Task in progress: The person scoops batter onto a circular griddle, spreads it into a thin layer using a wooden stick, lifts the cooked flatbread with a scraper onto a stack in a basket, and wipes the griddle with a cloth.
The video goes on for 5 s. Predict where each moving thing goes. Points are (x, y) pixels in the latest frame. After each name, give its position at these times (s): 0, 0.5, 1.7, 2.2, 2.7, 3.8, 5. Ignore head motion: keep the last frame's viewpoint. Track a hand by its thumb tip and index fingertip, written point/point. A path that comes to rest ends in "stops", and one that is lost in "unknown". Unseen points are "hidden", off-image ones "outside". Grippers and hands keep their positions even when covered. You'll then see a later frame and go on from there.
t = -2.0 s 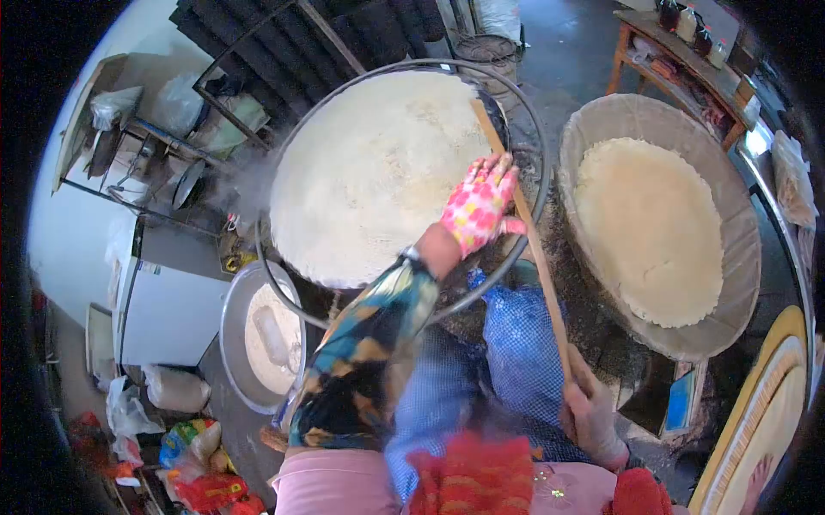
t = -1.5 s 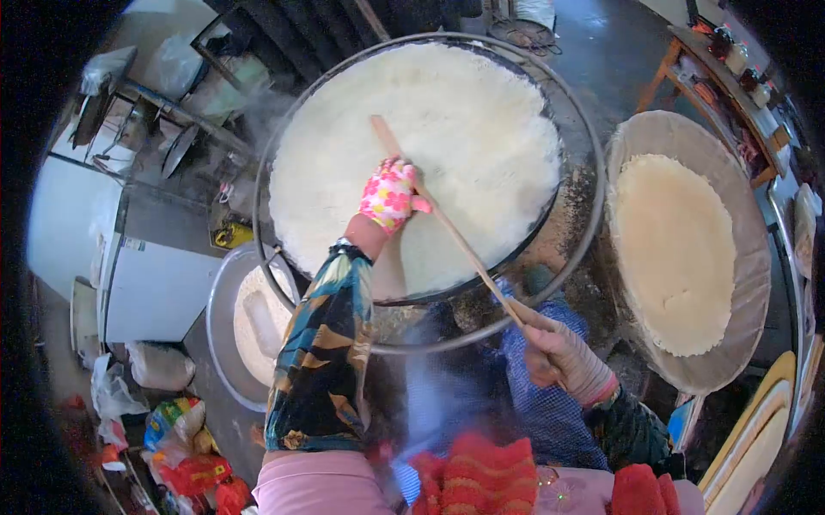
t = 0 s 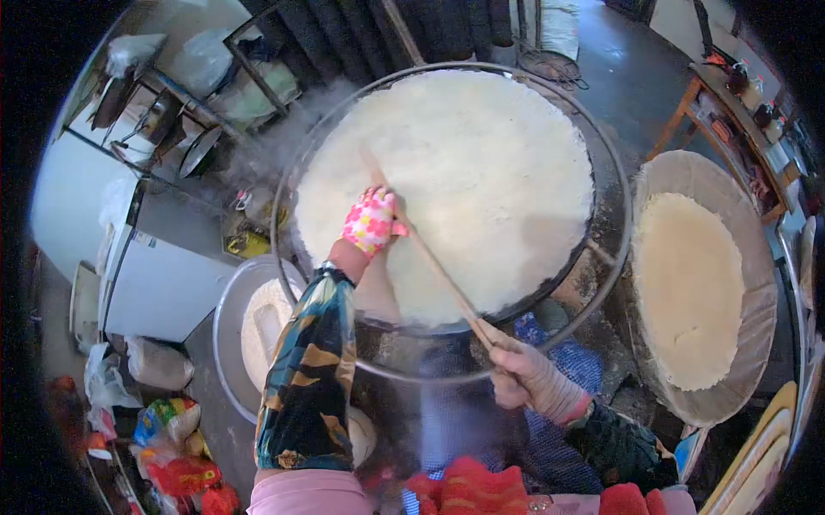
long flat wooden stick: (432, 261) (423, 329) (386, 361) (539, 266) (384, 302) (416, 330) (379, 450)
left hand: (412, 228)/(394, 198) (422, 338)/(390, 276) (369, 371)/(330, 327) (524, 236)/(507, 205) (349, 283)/(327, 251) (401, 327)/(372, 293) (512, 443)/(498, 429)
right hand: (496, 355)/(477, 326) (521, 449)/(521, 414) (486, 461)/(475, 430) (582, 387)/(567, 362) (444, 389)/(431, 366) (511, 433)/(497, 405) outside/(429, 504)

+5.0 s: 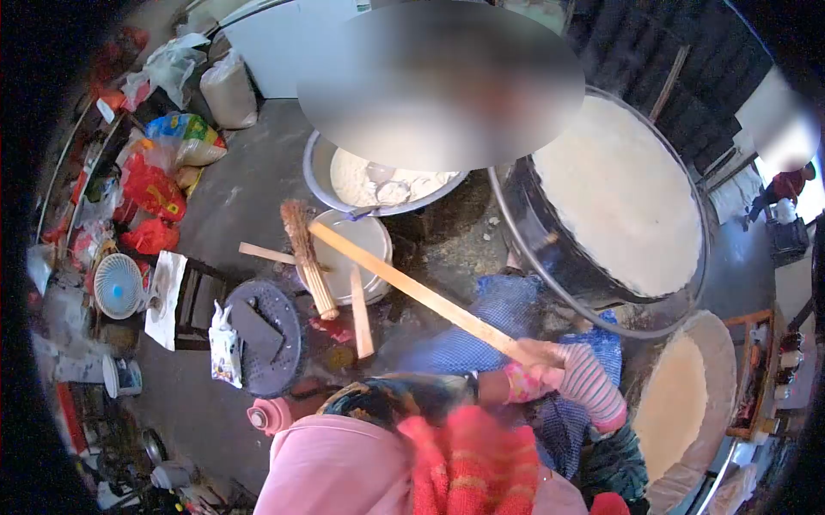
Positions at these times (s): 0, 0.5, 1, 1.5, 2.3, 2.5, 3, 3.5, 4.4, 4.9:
long flat wooden stick: (428, 297) (401, 300) (373, 303) (343, 305) stops
blue scraper: outside outside (579, 513) (574, 506) (618, 298) (612, 294) (605, 289) (584, 266) (597, 256) (595, 247)
left hand: (544, 374)/(548, 353) (531, 344)/(537, 305) (524, 334)/(524, 294) (535, 341)/(535, 302) (472, 197)/(475, 166) (454, 127)/(468, 109) (482, 148)/(489, 145) (561, 320)/(560, 321) unknown
right hand: (541, 371)/(529, 345) (505, 404)/(526, 355) (574, 514)/outside outside (629, 294)/(630, 284) (625, 286)/(625, 278) (623, 281)/(623, 272) (608, 261)/(610, 258) (616, 249)/(622, 249) (614, 244)/(618, 246)

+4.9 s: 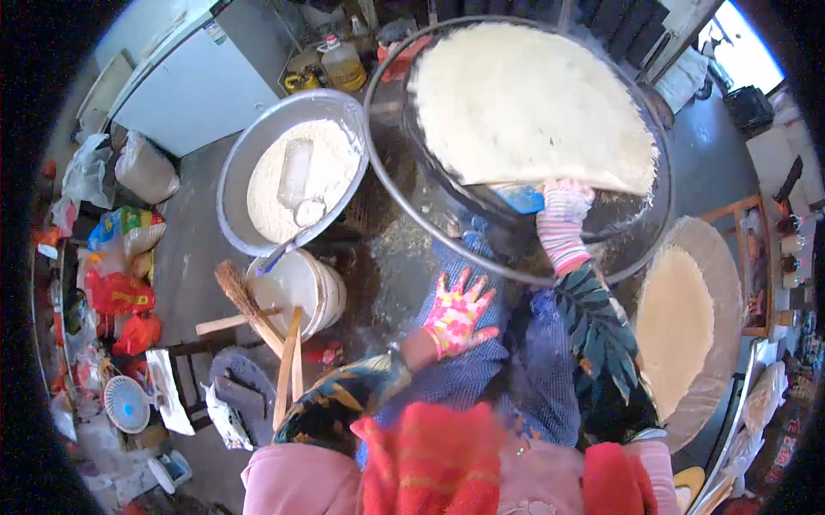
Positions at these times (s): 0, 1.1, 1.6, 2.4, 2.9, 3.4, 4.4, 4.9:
blue scraper: (522, 196) (465, 131) (459, 120) (466, 107) (475, 94) (476, 80) hidden hidden
large thin round flatbread: (531, 109) (549, 99) (538, 100) (547, 95) (555, 95) (551, 96) (578, 128) (578, 128)
left hand: (495, 331)/(491, 289) (316, 123)/(326, 98) (345, 113)/(365, 94) (450, 329)/(443, 287) (454, 322)/(437, 279) (453, 314)/(437, 275) unknown
right hand: (540, 189)/(546, 189) (485, 136)/(483, 127) (474, 126)/(476, 118) (483, 111)/(490, 103) (487, 101)/(492, 97) (493, 100)/(494, 96) unknown

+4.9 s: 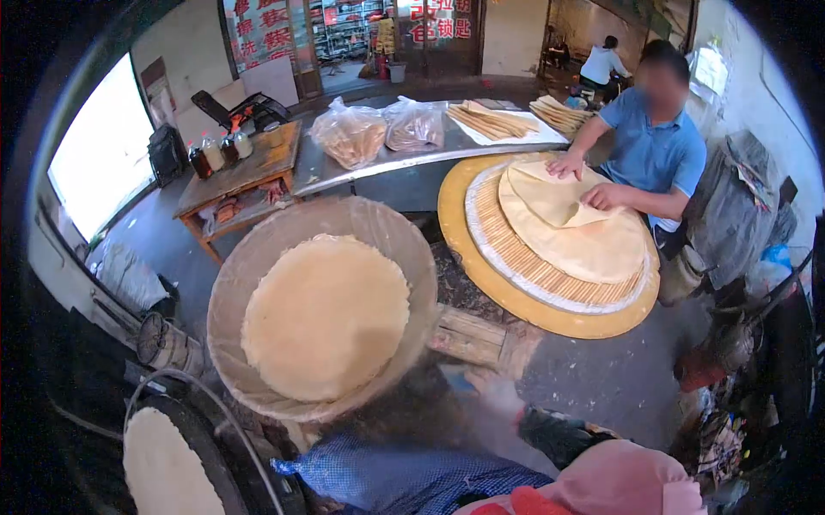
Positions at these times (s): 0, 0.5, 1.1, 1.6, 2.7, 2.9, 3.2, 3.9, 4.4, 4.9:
blue scraper: hidden (460, 354) (458, 354) (458, 354) (458, 354) (458, 354) (458, 354) (458, 354) (458, 354) (323, 493)
large thin round flatbread: (168, 470) (168, 470) (168, 470) (187, 489) (282, 340) (301, 311) (312, 318) (303, 316) stops
round black rotating griddle with metal ring: (183, 463) (183, 463) (197, 493) stops

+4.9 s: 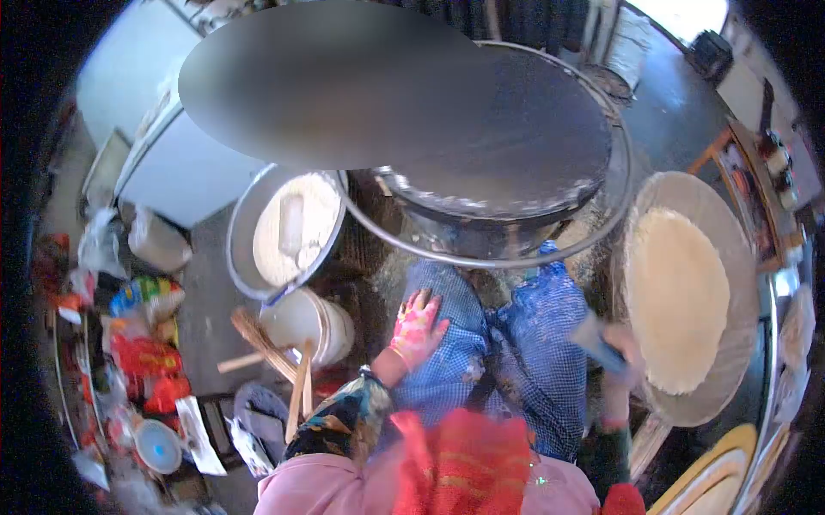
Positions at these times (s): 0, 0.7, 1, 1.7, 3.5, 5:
blue scraper: (599, 345) (431, 198) (412, 192) (403, 184) (588, 442) (641, 454)
left hand: (445, 325)/(437, 298) (308, 212)/(304, 209) (324, 161)/(334, 169) (499, 340)/(494, 325) (400, 267)/(391, 243) (504, 380)/(526, 367)
right hand: (607, 345)/(609, 340) (441, 181)/(438, 182) (421, 176)/(415, 176) (413, 161)/(413, 161) (587, 454)/(587, 446) (565, 397)/(569, 398)

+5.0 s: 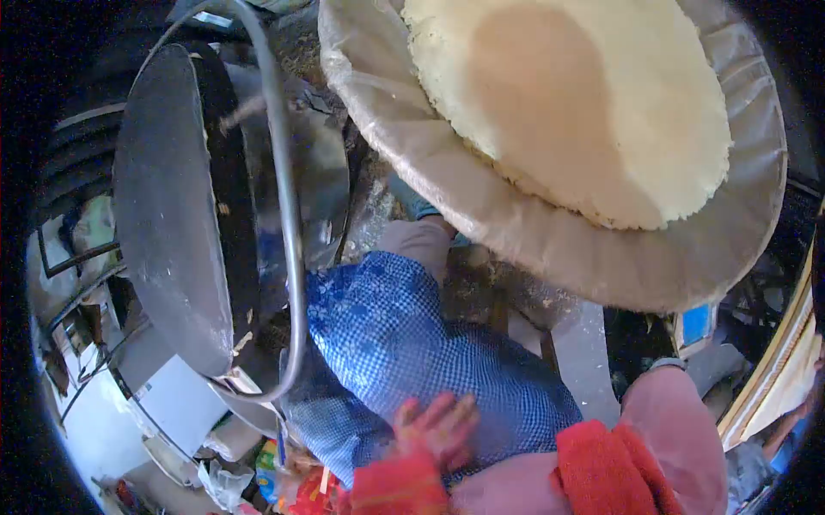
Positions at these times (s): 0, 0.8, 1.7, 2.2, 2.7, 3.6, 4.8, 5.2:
round black rotating griddle with metal ring: (174, 212) (174, 212) (174, 212) (174, 212) (201, 215) stops
dark square wiping cloth: hidden hidden (204, 220) (210, 362) (225, 165) (174, 176) (149, 290) (200, 275)
left hand: (455, 438)/(466, 406) (462, 449)/(468, 429) (384, 474)/(369, 467) (293, 458)/(270, 450) (205, 384)/(187, 366) (365, 436)/(332, 419) (356, 419)/(325, 409) (353, 421)/(323, 410)
right hand: (573, 266)/(578, 261) (560, 373)/(563, 356) (209, 250)/(180, 209) (226, 382)/(195, 363) (227, 194)/(204, 154) (165, 216)/(159, 176) (161, 317)/(143, 292) (211, 288)/(173, 259)

